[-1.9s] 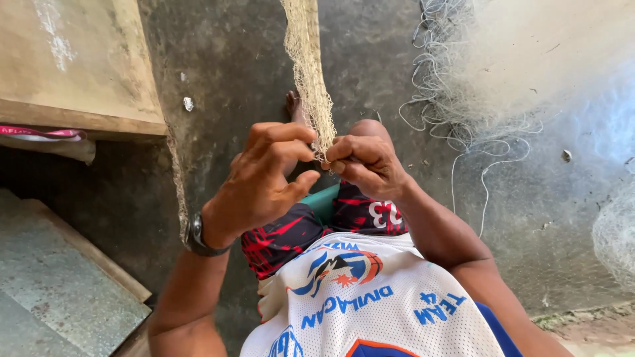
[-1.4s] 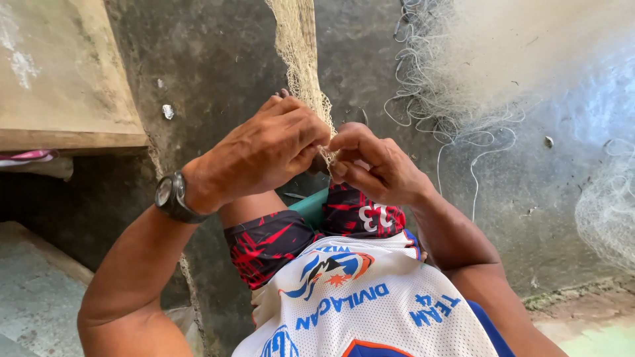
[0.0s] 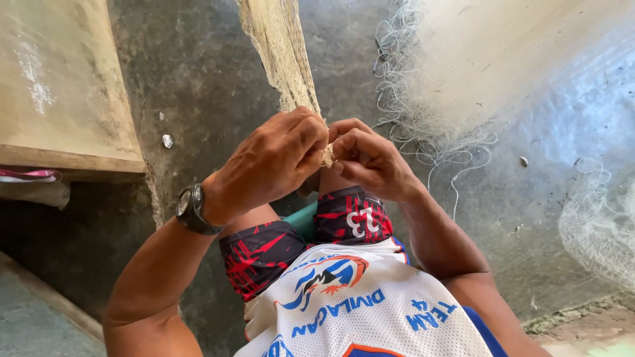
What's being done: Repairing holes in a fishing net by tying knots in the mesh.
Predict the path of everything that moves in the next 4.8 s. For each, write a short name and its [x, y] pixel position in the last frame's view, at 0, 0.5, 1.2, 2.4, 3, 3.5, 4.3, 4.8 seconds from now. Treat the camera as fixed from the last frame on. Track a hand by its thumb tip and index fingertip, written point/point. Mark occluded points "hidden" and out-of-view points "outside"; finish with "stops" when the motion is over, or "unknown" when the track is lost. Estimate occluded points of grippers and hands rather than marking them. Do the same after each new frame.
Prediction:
beige fishing net: [288, 64] [278, 61] [287, 61] [299, 90] [301, 98] [299, 100] [305, 106] [303, 113]
left hand: [322, 142]/[313, 150] [336, 167]/[332, 163] [322, 158]/[315, 158] [307, 170]/[312, 169] [308, 181]/[315, 178] [296, 180]/[298, 177] [286, 190]/[285, 188] [288, 184]/[292, 181]
right hand: [335, 165]/[336, 160] [343, 171]/[342, 173] [334, 164]/[334, 170] [322, 172]/[316, 169] [314, 182]/[310, 184] [307, 181]/[304, 188] [302, 188]/[294, 184] [297, 190]/[292, 182]

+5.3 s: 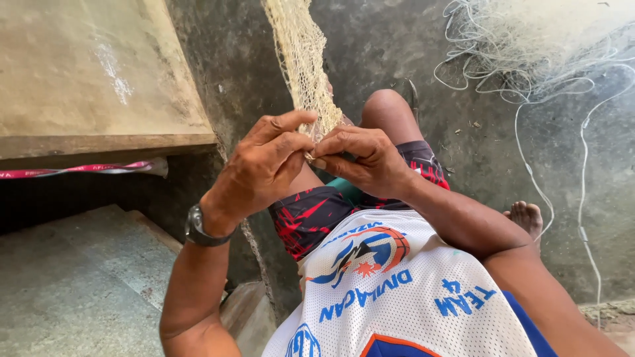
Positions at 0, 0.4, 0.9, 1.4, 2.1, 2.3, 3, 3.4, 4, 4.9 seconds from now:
beige fishing net: [305, 69] [299, 78] [293, 79] [291, 81] [297, 81] [295, 81] [268, 90] [271, 99] [279, 98] [286, 97]
left hand: [308, 146]/[319, 146] [295, 164]/[299, 164] [300, 163]/[302, 165] [298, 163]/[301, 166] [300, 166]/[303, 170] [297, 166]/[299, 169] [263, 186]/[261, 189] [266, 179]/[267, 182] [279, 177]/[279, 181] [294, 183]/[296, 189]
right hand: [315, 160]/[309, 153] [318, 149]/[307, 148] [318, 161]/[314, 149] [309, 164]/[302, 160] [313, 165]/[306, 168] [309, 164]/[301, 168] [282, 158]/[273, 153] [310, 161]/[295, 156] [324, 199]/[289, 153] [300, 181]/[297, 188]

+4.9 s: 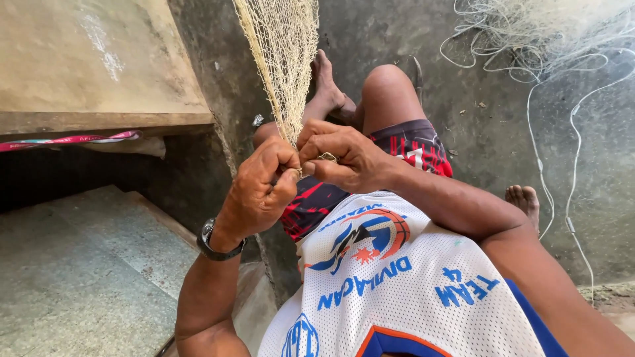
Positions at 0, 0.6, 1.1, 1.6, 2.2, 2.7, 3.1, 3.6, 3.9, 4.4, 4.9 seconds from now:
beige fishing net: [286, 71] [285, 71] [288, 74] [290, 74] [291, 74] [287, 76] [287, 75] [290, 74] [291, 73] [297, 69] [304, 61]
left hand: [294, 165]/[296, 172] [291, 159]/[290, 165] [296, 159]/[297, 169] [301, 162]/[303, 169] [302, 164]/[306, 170] [298, 163]/[303, 168] [290, 157]/[294, 158] [295, 153]/[293, 147] [297, 151]/[297, 142] [304, 145]/[304, 139] [308, 138]/[311, 134]
right hand: [301, 164]/[298, 170] [305, 159]/[298, 154] [301, 168]/[300, 164] [307, 163]/[304, 166] [309, 162]/[301, 167] [305, 164]/[301, 167] [304, 154]/[297, 150] [308, 149]/[301, 151] [306, 147]/[303, 149] [309, 147]/[308, 146] [316, 137]/[312, 139]

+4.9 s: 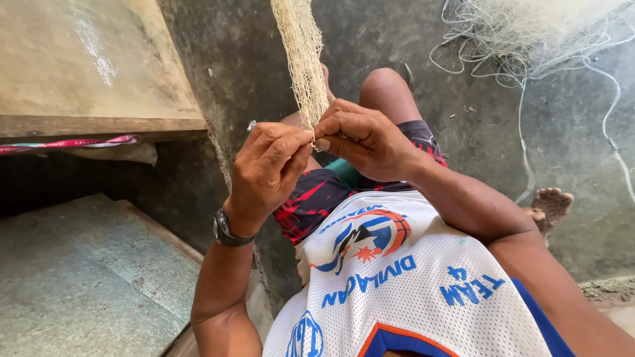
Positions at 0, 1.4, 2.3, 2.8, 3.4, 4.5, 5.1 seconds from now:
left hand: [310, 141]/[313, 137] [304, 155]/[308, 157] [310, 152]/[309, 154] [312, 153]/[310, 146] [309, 157]/[310, 157] [311, 167]/[311, 159] [309, 159]/[306, 152]
right hand: [317, 139]/[313, 142] [316, 154]/[311, 148] [316, 154]/[315, 154] [321, 147]/[320, 148] [319, 153]/[318, 150] stops

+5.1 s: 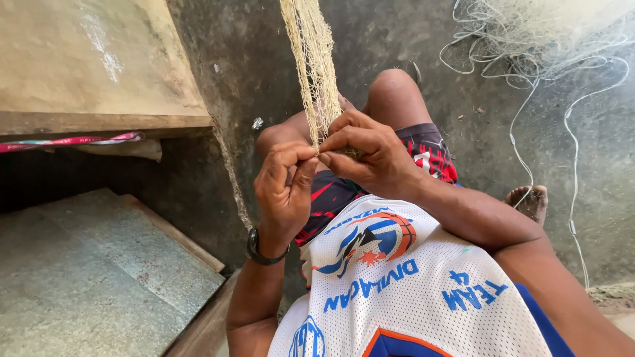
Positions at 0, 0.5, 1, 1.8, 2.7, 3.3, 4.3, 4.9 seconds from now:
left hand: [314, 158]/[311, 152] [311, 161]/[311, 164] [313, 172]/[311, 169] [317, 166]/[311, 166] [311, 156]/[311, 149] [299, 157]/[300, 156] [309, 164]/[314, 158] [318, 171]/[320, 166]

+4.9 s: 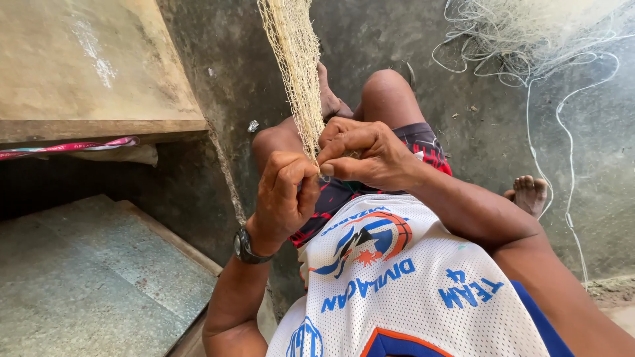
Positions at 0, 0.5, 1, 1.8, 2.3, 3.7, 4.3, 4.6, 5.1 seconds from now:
left hand: [314, 172]/[316, 167] [312, 169]/[315, 166] [311, 167]/[313, 162] [312, 170]/[314, 163] [311, 155]/[311, 153] [306, 168]/[308, 172] [306, 160]/[310, 160] [305, 162]/[309, 160] [311, 168]/[313, 169]

